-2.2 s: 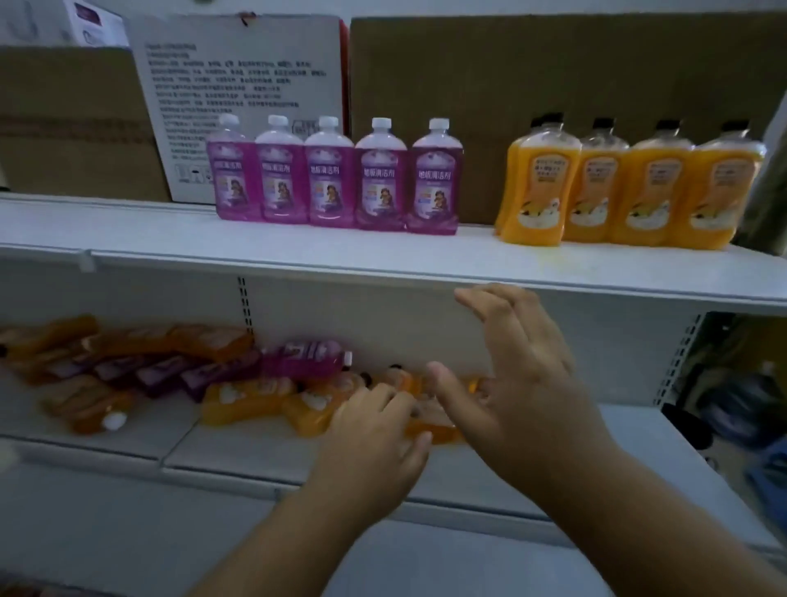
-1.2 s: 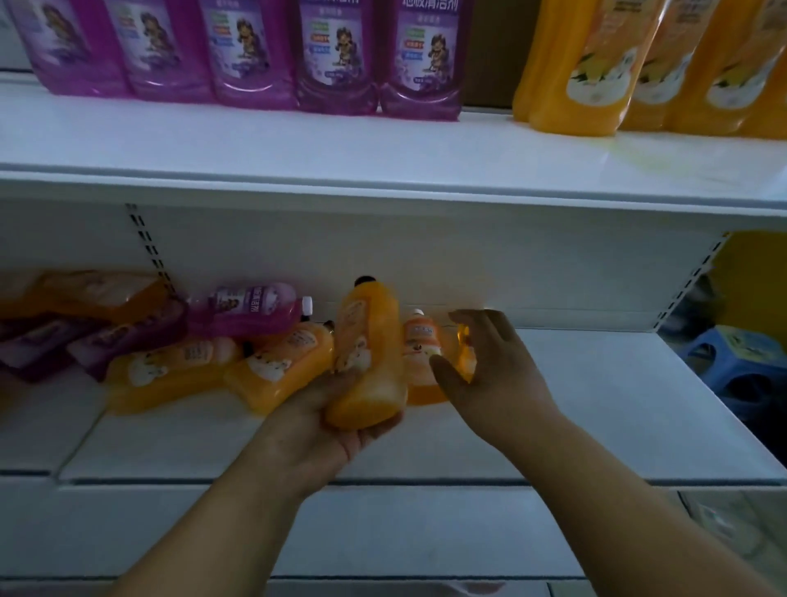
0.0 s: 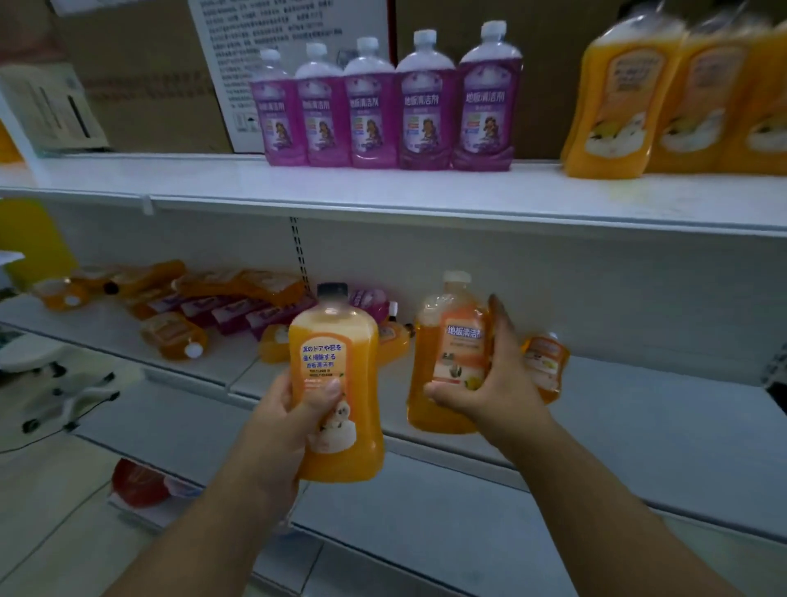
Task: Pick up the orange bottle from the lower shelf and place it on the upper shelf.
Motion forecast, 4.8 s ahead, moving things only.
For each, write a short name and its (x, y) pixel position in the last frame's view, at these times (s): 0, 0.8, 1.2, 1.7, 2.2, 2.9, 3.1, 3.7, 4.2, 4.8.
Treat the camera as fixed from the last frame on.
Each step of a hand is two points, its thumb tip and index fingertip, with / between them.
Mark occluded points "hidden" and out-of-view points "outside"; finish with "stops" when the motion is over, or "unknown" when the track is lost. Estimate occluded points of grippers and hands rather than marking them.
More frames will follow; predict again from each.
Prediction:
orange bottle with black cap: (336, 388) (566, 113) outside outside (745, 96) (759, 85) (783, 49) hidden hidden hidden
orange bottle with white cap: (450, 359) outside outside outside outside outside outside (70, 60) outside outside
left hand: (344, 385)/(335, 368) (608, 109)/(564, 62) outside outside (755, 107)/outside (777, 98)/outside (778, 146)/(769, 37) (80, 189)/(52, 96) outside outside

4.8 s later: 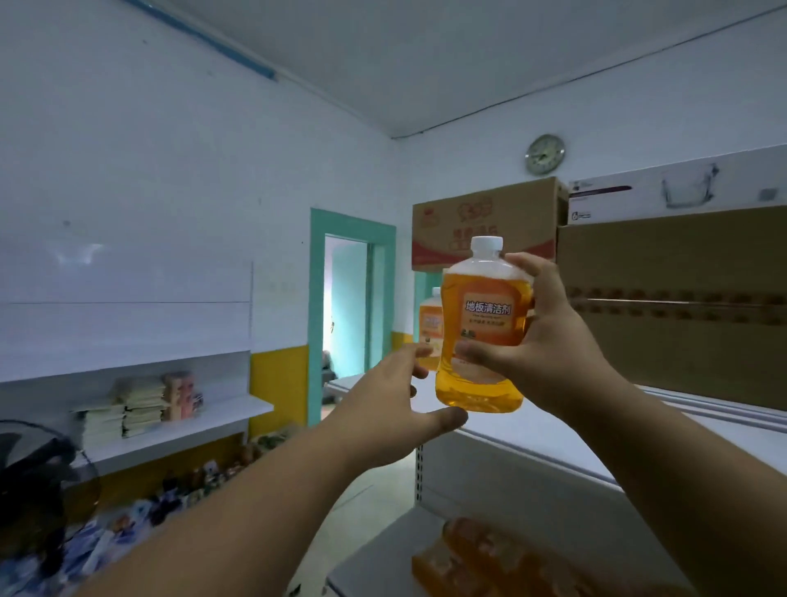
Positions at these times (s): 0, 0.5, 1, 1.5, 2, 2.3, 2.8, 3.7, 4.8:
orange bottle with white cap: (483, 329) (474, 329) (474, 346) (478, 339) (482, 337) (480, 336) (477, 343) stops
orange bottle with white cap: hidden hidden hidden hidden hidden hidden (377, 491) outside (370, 569)
left hand: (470, 409)/(435, 343) (448, 378)/(446, 348) (458, 384)/(459, 369) (453, 384)/(446, 367) (454, 386)/(446, 370) (453, 386)/(447, 368) (439, 389)/(446, 364) (452, 588)/(457, 559) (382, 537)/(372, 522)
right hand: (457, 349)/(502, 256) (447, 340)/(469, 282) (446, 366)/(472, 295) (456, 359)/(476, 293) (463, 356)/(485, 290) (463, 355)/(490, 287) (415, 333)/(436, 281) (449, 565)/(479, 538) (464, 556)/(474, 536)

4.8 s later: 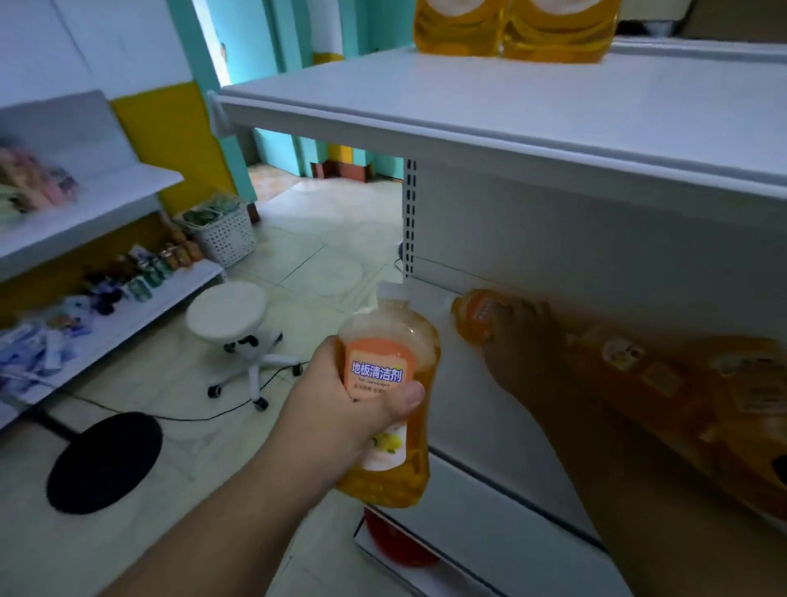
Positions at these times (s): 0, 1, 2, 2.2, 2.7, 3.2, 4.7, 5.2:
orange bottle with white cap: (385, 400) (239, 464) outside outside outside outside outside outside
orange bottle with white cap: (486, 318) (371, 478) hidden hidden hidden outside outside outside
left hand: (422, 398)/(381, 352) (219, 518)/(218, 414) unknown
right hand: (485, 338)/(494, 313) (288, 529)/(444, 391) unknown

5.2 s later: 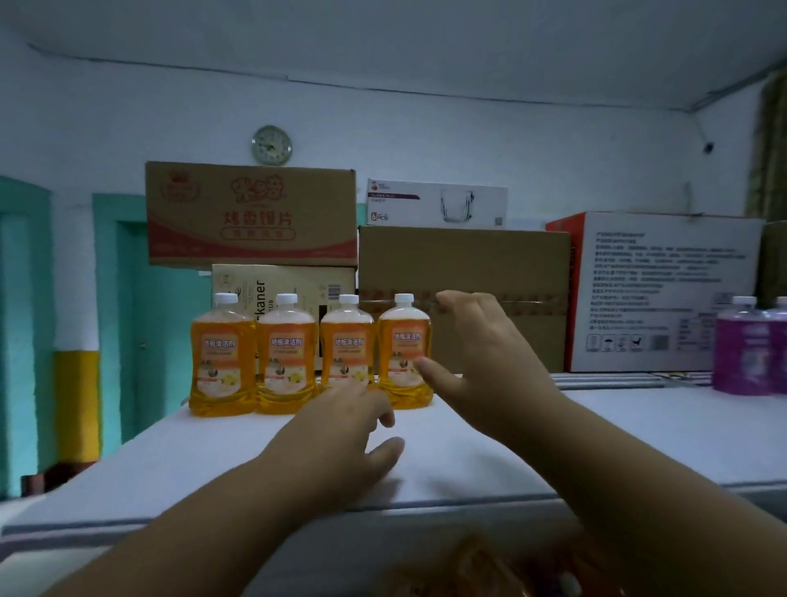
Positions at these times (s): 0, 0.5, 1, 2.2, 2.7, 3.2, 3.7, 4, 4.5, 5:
orange bottle with black cap: (486, 569) (486, 569) (495, 596) outside outside outside outside outside outside (421, 391)
orange bottle with white cap: outside outside outside outside outside outside outside outside outside (554, 375)
left hand: (412, 435)/(402, 420) outside outside outside outside outside outside outside outside/(642, 571) (479, 315)/(452, 325)
right hand: (407, 362)/(432, 296) outside outside outside outside outside outside outside outside (536, 350)/(569, 295)

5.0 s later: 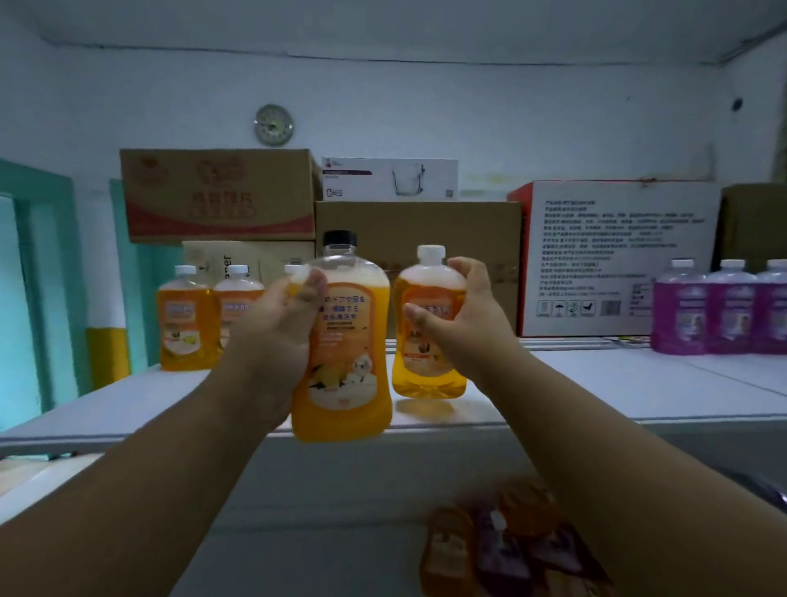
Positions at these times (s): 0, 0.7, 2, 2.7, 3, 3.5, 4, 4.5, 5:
orange bottle with black cap: (342, 345) (337, 339) (346, 336) outside outside outside outside outside outside
orange bottle with white cap: (430, 326) (405, 324) (395, 317) stops
left hand: (321, 270)/(335, 283) (336, 304)/(318, 268) (355, 323)/(327, 265) outside/(769, 288) outside outside outside outside outside
right hand: (409, 304)/(448, 257) (390, 335)/(412, 275) (381, 280)/(395, 259) outside outside outside outside outside outside

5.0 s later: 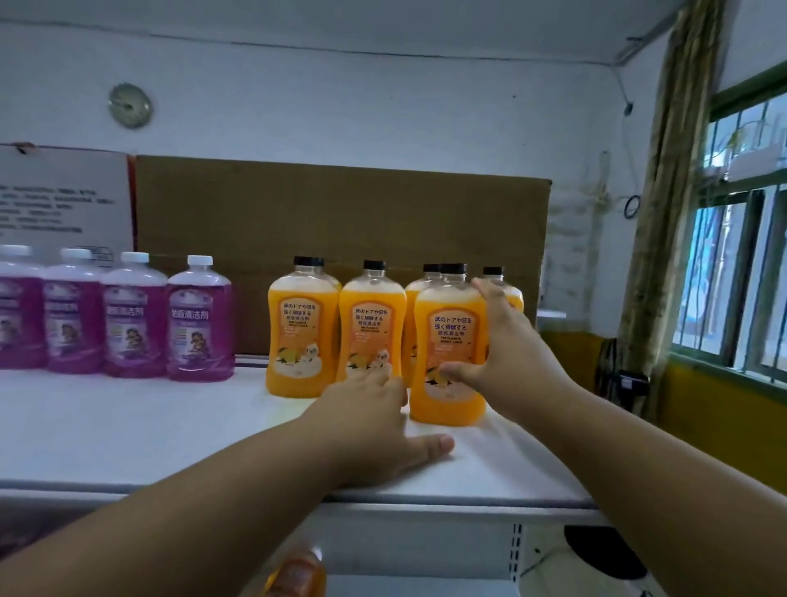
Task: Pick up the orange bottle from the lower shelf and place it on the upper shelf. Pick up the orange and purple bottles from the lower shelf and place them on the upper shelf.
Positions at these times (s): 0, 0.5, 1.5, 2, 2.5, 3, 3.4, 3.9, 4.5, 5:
orange bottle with black cap: (449, 348) (437, 339) (454, 327) stops
orange bottle with white cap: (295, 576) (295, 576) (295, 576) (295, 576) outside outside outside outside outside outside
purple bottle with white cap: (41, 548) (41, 548) (41, 548) (41, 548) (41, 548) (41, 548) (60, 542) (77, 543) (3, 596) outside
left hand: (455, 443)/(414, 394) (454, 444)/(408, 395) (250, 595)/(258, 550) outside outside outside outside outside outside outside
right hand: (433, 363)/(470, 273) (424, 350)/(464, 269) (214, 503)/(269, 389) outside outside/(298, 567) outside outside/(31, 543) (6, 537)/(60, 516) outside outside

